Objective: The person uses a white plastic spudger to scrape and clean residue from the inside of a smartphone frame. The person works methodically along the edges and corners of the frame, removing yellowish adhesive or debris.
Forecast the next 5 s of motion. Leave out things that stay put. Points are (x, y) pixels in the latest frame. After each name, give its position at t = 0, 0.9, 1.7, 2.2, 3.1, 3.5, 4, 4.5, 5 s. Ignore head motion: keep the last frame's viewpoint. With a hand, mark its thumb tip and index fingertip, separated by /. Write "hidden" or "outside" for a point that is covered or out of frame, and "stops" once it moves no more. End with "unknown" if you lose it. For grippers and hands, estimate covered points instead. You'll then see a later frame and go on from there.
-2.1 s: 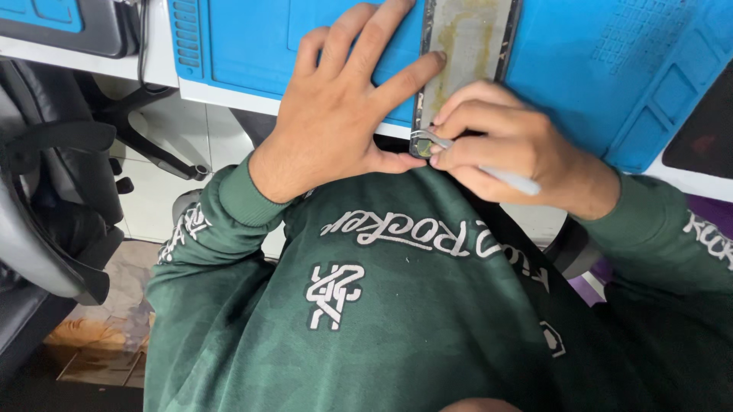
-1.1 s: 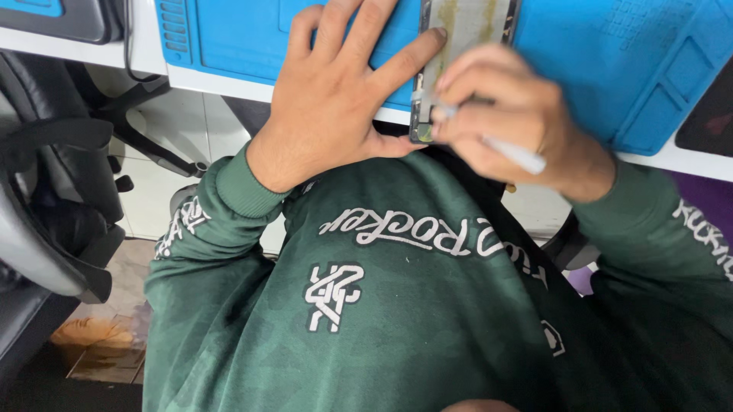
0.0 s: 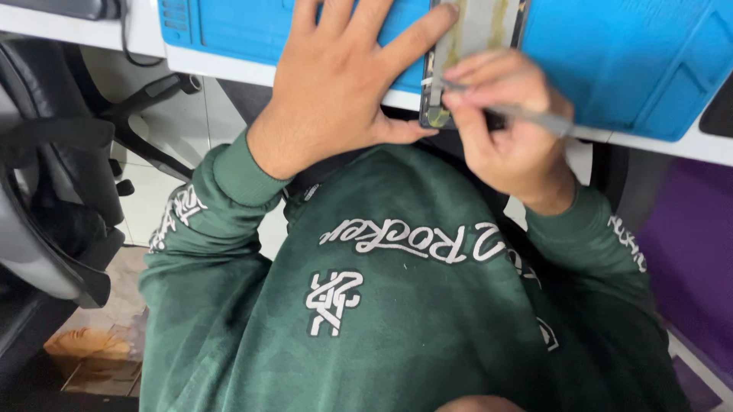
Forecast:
curved silver metal tweezers: (499, 105) (498, 117) (497, 125) (499, 123) (487, 153) (485, 161) (494, 139) (490, 152) (490, 154)
right hand: (449, 92)/(475, 88) (443, 91)/(474, 90) (454, 92)/(483, 97) (452, 91)/(482, 92) (443, 119)/(464, 126) (442, 125)/(465, 134) (443, 104)/(475, 110) (437, 130)/(471, 132) (431, 129)/(466, 131)

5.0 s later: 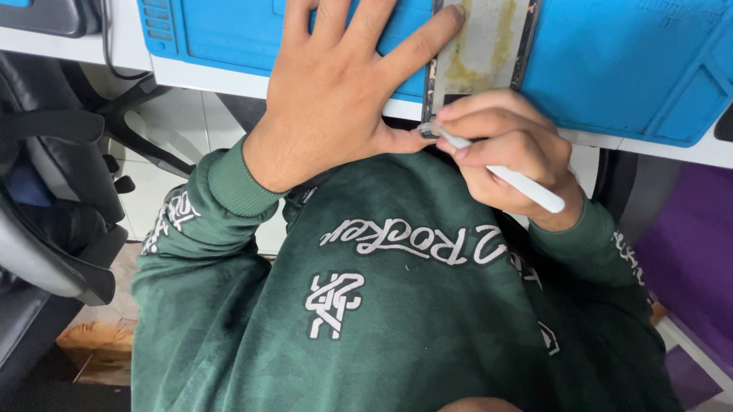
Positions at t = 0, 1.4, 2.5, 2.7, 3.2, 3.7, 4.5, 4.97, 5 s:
curved silver metal tweezers: (494, 166) (487, 183) (479, 180) (483, 141) (504, 128) (495, 98) (472, 119) (482, 101) (482, 111)
right hand: (431, 137)/(469, 142) (439, 145)/(463, 158) (426, 136)/(451, 148) (441, 107)/(458, 116) (457, 104)/(470, 102) (458, 88)/(467, 87) (462, 119)/(445, 118) (463, 97)/(453, 96) (464, 98)/(457, 98)

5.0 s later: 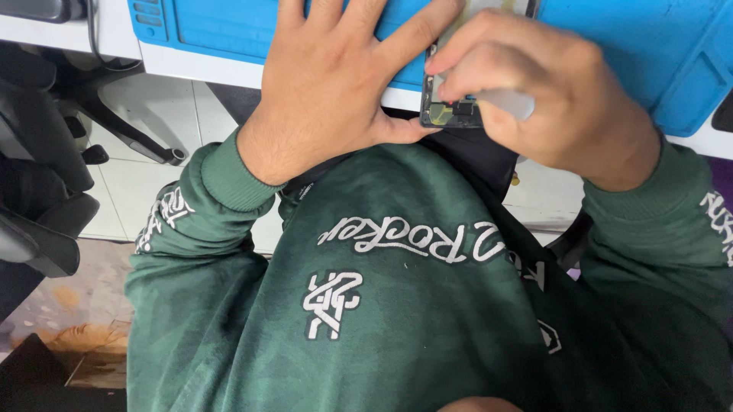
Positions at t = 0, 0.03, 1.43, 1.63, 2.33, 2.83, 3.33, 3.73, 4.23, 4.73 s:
curved silver metal tweezers: (487, 95) (487, 105) (493, 138) (501, 115) (517, 95) (505, 138) (510, 120) (504, 146) (500, 153) (493, 164)
right hand: (466, 91)/(457, 90) (468, 92)/(461, 91) (460, 114)/(466, 127) (449, 81)/(469, 92) (460, 77)/(483, 89) (452, 115)/(473, 131) (457, 98)/(480, 111) (439, 118)/(471, 135) (434, 129)/(468, 141) (423, 132)/(466, 148)

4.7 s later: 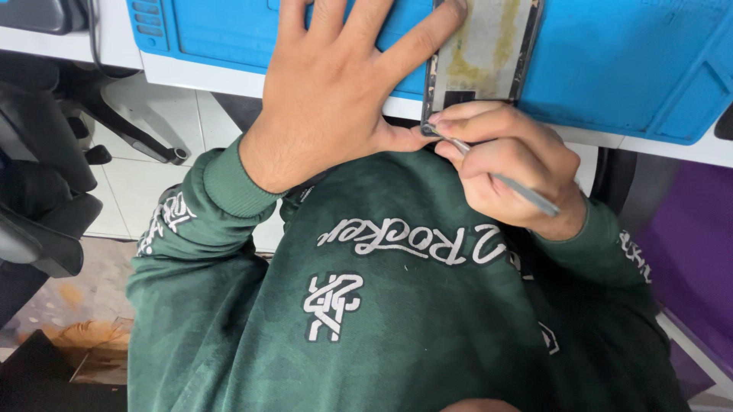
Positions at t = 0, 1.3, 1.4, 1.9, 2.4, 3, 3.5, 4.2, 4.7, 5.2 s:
curved silver metal tweezers: (493, 171) (495, 106) (493, 115) (492, 122) (501, 116) (510, 109) (500, 156) (493, 129) (484, 165) (519, 152)
right hand: (423, 137)/(466, 154) (435, 85)/(455, 81) (432, 99)/(455, 99) (442, 108)/(457, 117) (437, 107)/(468, 102) (448, 87)/(472, 93) (440, 127)/(465, 139) (448, 87)/(463, 109) (431, 124)/(457, 145) (448, 128)/(477, 134)

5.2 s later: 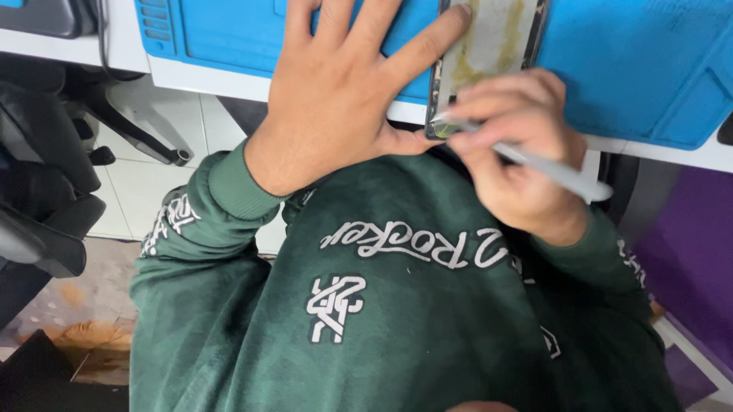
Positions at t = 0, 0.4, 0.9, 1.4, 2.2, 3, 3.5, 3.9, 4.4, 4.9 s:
curved silver metal tweezers: (520, 156) (538, 86) (532, 76) (523, 115) (524, 106) (516, 109) (530, 53) (526, 94) (522, 69) (529, 47)
left hand: (424, 142)/(447, 17) (428, 157)/(452, 18) (427, 154)/(452, 15) (421, 152)/(455, 17) (418, 153)/(457, 23) (417, 154)/(456, 19) (419, 156)/outside (426, 156)/outside (422, 152)/outside (421, 149)/outside
right hand: (450, 132)/(479, 137) (490, 76)/(534, 69) (479, 68)/(523, 75) (466, 90)/(511, 84) (470, 89)/(510, 90) (458, 90)/(492, 98) (484, 57)/(516, 62) (465, 57)/(504, 61) (472, 68)/(509, 77) (479, 52)/(512, 52)

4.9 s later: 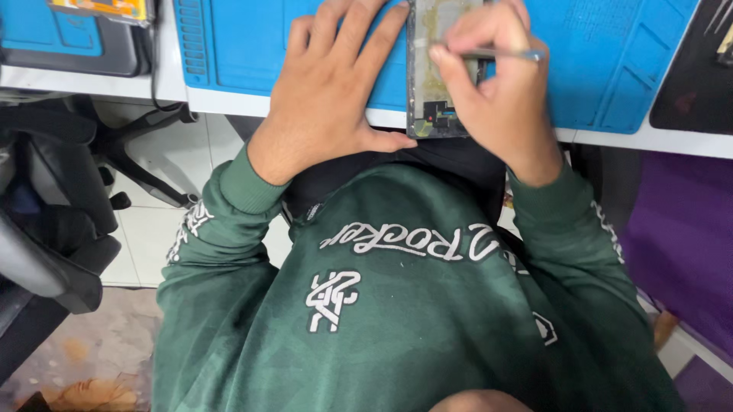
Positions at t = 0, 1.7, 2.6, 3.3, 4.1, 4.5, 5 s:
curved silver metal tweezers: (481, 51) hidden outside (485, 50) (483, 47) (476, 106) (485, 67)
left hand: (405, 147)/(396, 13) (405, 149)/(397, 2) (419, 145)/(400, 11) (421, 145)/(402, 8) (421, 145)/(397, 11) (415, 145)/(392, 8) (406, 150)/(390, 8)
right hand: (443, 60)/(467, 56) (454, 1)/outside outside (449, 24)/(483, 39) (446, 20)/(475, 31) (422, 75)/(453, 86) (431, 66)/(458, 71)

